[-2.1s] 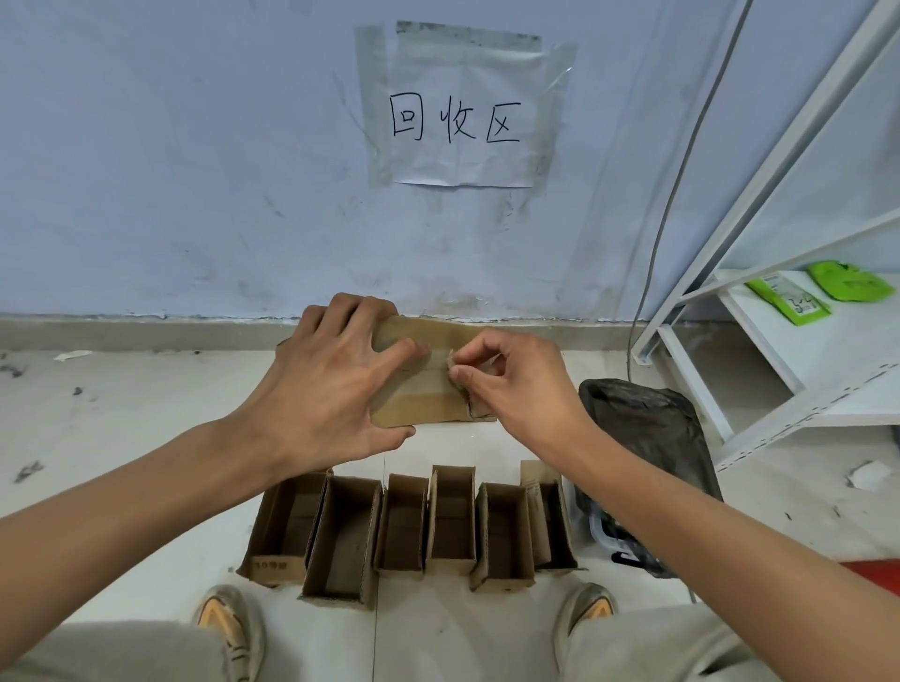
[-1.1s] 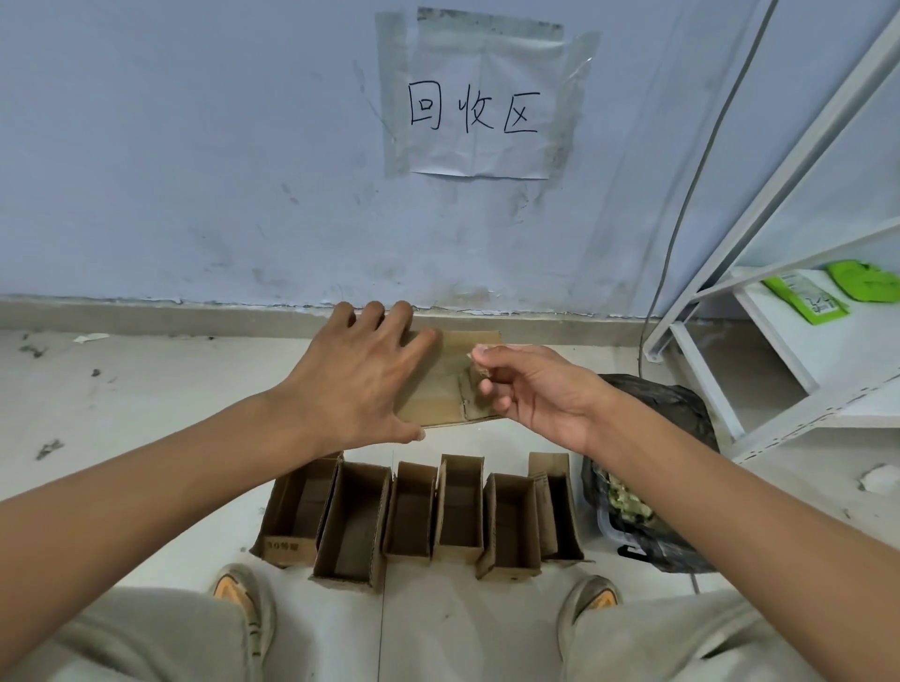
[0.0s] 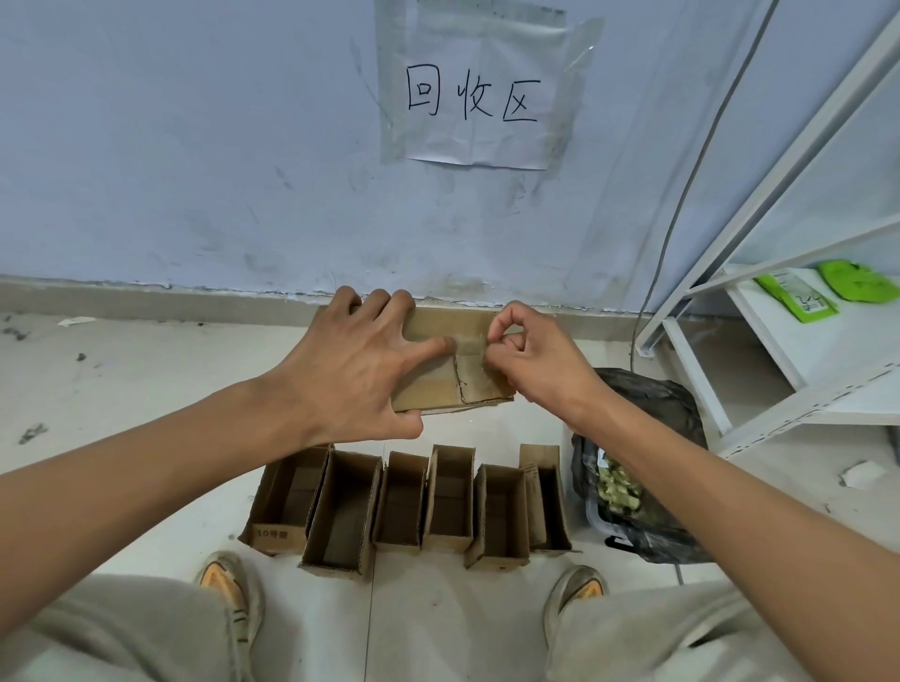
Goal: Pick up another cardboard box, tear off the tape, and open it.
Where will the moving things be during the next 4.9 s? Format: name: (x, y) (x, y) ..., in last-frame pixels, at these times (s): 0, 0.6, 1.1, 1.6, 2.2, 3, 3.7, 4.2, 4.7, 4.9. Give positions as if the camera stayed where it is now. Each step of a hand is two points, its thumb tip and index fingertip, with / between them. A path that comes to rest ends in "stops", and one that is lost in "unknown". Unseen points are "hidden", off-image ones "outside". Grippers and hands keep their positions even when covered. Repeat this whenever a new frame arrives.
plain brown cardboard box: (429, 366) (415, 358) (421, 355) (409, 361) (410, 359) (406, 356) (407, 366) (413, 388) (402, 382) (402, 380)
strip of clear tape: (480, 354) (478, 346) (477, 343) (455, 352) (468, 342) (464, 344) (446, 354) (447, 363) (438, 356) (433, 353)
left hand: (416, 412)/(440, 340) (402, 403)/(424, 329) (401, 406)/(420, 331) (426, 412)/(415, 331) (439, 401)/(434, 321) (433, 405)/(432, 326) (418, 415)/(452, 304) (438, 441)/(444, 321) (424, 433)/(442, 319) (426, 429)/(442, 309)
right hand: (493, 355)/(493, 345) (488, 338)/(496, 345) (475, 323)/(491, 339) (457, 347)/(458, 350) (489, 334)/(481, 341) (471, 338)/(473, 349) (436, 355)/(454, 356) (443, 368)/(451, 369) (444, 353)/(446, 368) (440, 348)/(441, 348)

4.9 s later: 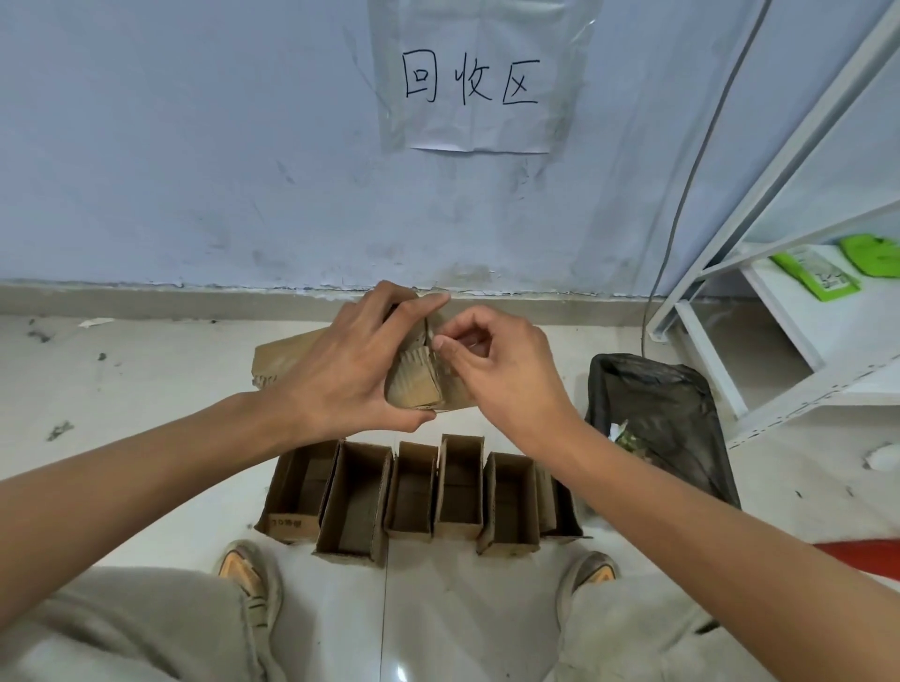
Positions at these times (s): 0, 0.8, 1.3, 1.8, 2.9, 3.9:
plain brown cardboard box: (402, 370) (401, 376) (402, 381) (401, 396) (450, 359) (547, 394)
strip of clear tape: (432, 342) (433, 343) (435, 349) (444, 378) (500, 320) (636, 449)
left hand: (427, 418)/(439, 297) (428, 424)/(446, 295) (430, 435)/(445, 295) (429, 454)/(449, 308) (489, 397)/(498, 298) (595, 439)/(618, 369)
right hand: (438, 337)/(439, 336) (422, 347)/(442, 360) (423, 351)/(443, 352) (440, 373)/(443, 373) (514, 324)/(493, 318) (631, 454)/(641, 460)

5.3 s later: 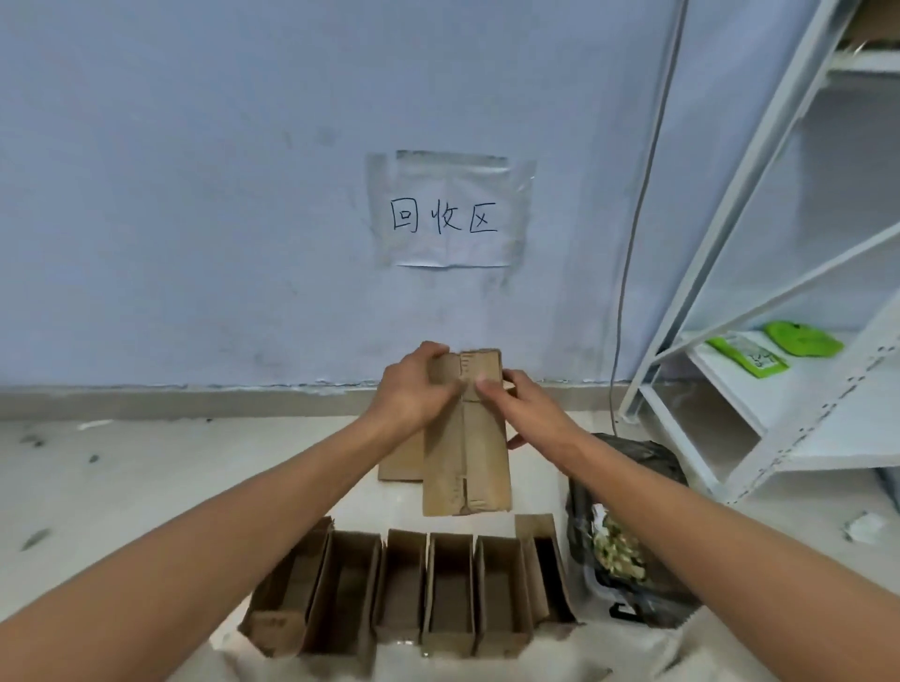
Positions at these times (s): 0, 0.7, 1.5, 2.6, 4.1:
plain brown cardboard box: (464, 433) (435, 445) (435, 435) (411, 427) (448, 365)
left hand: (463, 377)/(449, 351) (443, 389)/(425, 367) (416, 382)/(415, 379) (400, 390)/(387, 390) (392, 355)/(402, 334)
right hand: (477, 373)/(487, 373) (445, 389)/(487, 370) (474, 376)/(462, 396) (477, 406)/(482, 430) (510, 378)/(506, 390)

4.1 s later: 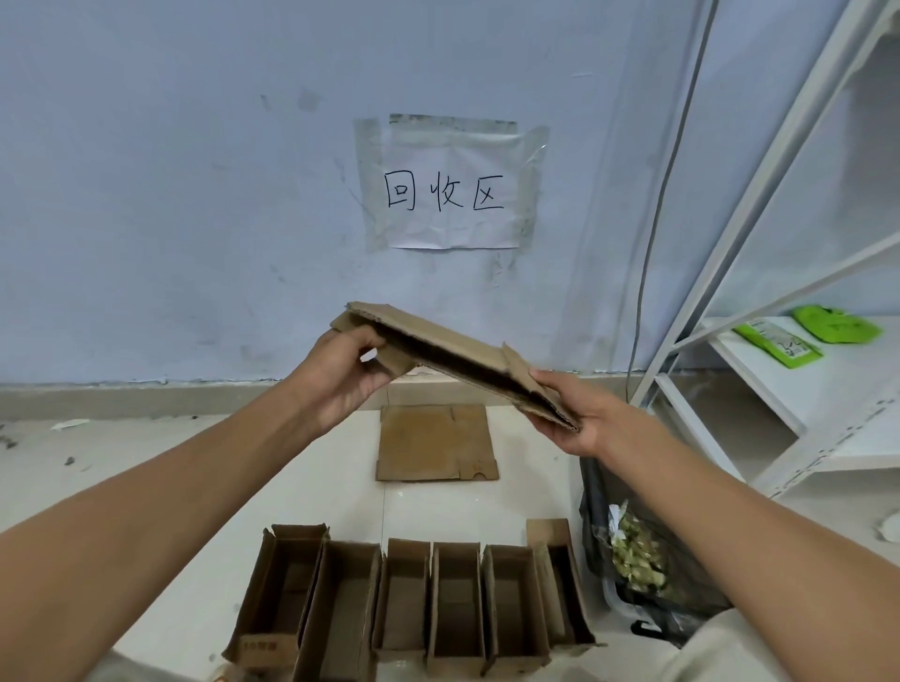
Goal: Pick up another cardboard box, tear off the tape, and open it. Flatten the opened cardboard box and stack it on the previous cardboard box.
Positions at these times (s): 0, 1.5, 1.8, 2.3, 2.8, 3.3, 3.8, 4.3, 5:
plain brown cardboard box: (453, 361) (449, 379) (452, 380) (453, 374) (456, 373) (452, 374) (451, 377) (453, 385) (432, 440)
left hand: (387, 350)/(398, 326) (395, 358)/(385, 370) (402, 351)/(388, 369) (408, 348)/(389, 368) (411, 358)/(389, 369) (400, 367)/(379, 362) (398, 372)/(372, 368) (407, 382)/(375, 384) (400, 443)/(376, 441)
right hand: (524, 375)/(519, 388) (517, 381)/(533, 370) (518, 380)/(532, 373) (518, 374)/(528, 372) (520, 376)/(531, 373) (517, 377)/(534, 370) (518, 378)/(535, 370) (504, 380)/(525, 374) (467, 441)/(490, 439)

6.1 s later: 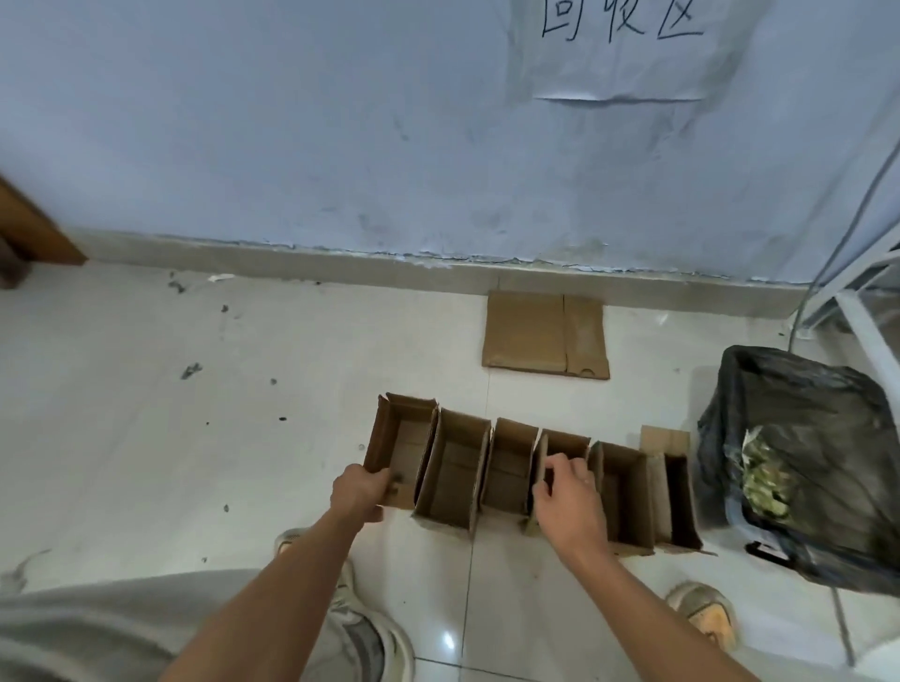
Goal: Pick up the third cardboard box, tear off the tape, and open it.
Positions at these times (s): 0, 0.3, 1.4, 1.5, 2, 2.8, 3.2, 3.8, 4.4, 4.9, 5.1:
cardboard box with yellow sticker: (401, 451) (379, 452) (651, 361) (666, 399) (656, 334) (660, 296) (645, 296) (605, 295) (600, 294) (599, 329) (582, 399)
strip of clear tape: hidden hidden hidden hidden (621, 265) (614, 300) (607, 298) (586, 277) (574, 288) (564, 305) (560, 318)
left hand: (391, 476)/(378, 489) (340, 473)/(343, 473) (436, 236)/(457, 270) (453, 204)/(466, 222) (579, 361)/(567, 246) (556, 370)/(561, 241) (554, 368)/(547, 239) (532, 363)/(520, 237) (523, 362)/(514, 237) (535, 374)/(545, 241) (572, 411)/(569, 255)
right hand: (541, 479)/(543, 461) (513, 478)/(513, 457) (675, 334)/(644, 317) (670, 368)/(672, 306) (643, 375)/(677, 233) (642, 300)/(641, 277) (618, 276)/(616, 284) (597, 284)/(583, 257) (579, 293)/(558, 239) (566, 303)/(565, 309) (557, 312)/(560, 319)

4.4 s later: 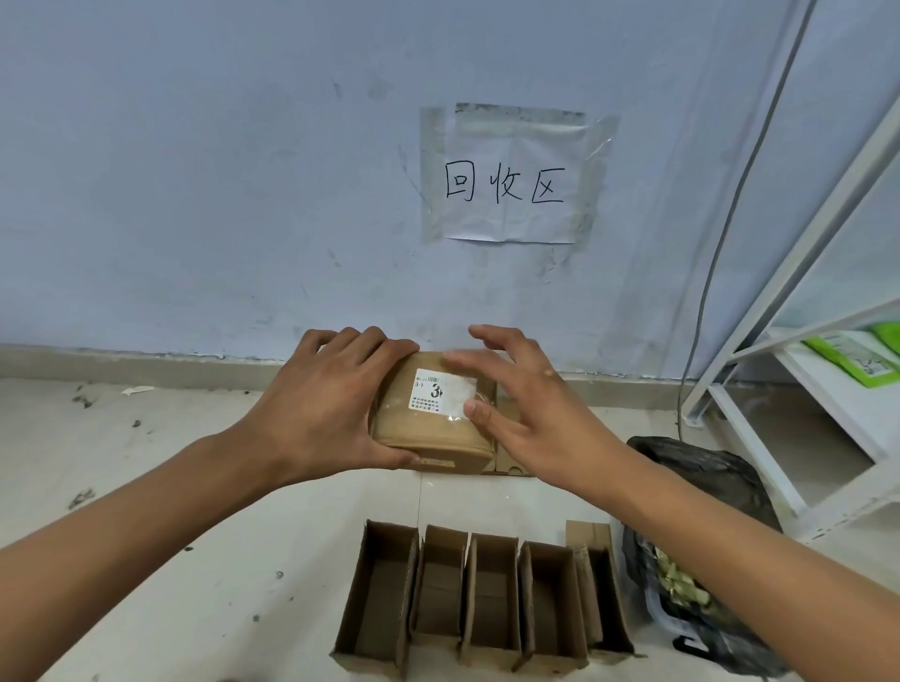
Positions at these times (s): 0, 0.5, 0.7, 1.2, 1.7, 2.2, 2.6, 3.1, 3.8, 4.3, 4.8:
cardboard box with yellow sticker: (433, 411) (435, 433) (436, 487) (422, 467) (409, 474) (394, 490) (413, 494) (411, 473) (421, 462) (426, 457) (427, 444)
strip of clear tape: (463, 397) (456, 412) (454, 423) (473, 418) (471, 425) (463, 431) (479, 427) (482, 435) (491, 438) (485, 430) (484, 412)
left hand: (422, 465)/(414, 355) (435, 475)/(439, 358) (468, 509)/(460, 369) (442, 513)/(466, 389) (431, 523)/(463, 382) (420, 531)/(456, 387) (422, 543)/(462, 409) (416, 534)/(456, 418) (412, 525)/(442, 404) (422, 519)/(459, 422) (416, 506)/(465, 416)
right hand: (467, 401)/(446, 357) (457, 410)/(455, 416) (450, 417)/(453, 424) (476, 415)/(475, 418) (477, 414)/(483, 416) (467, 419)/(462, 414) (482, 407)/(483, 407) (490, 406)/(492, 417) (515, 418)/(501, 423) (503, 421)/(501, 410) (497, 409)/(486, 404)

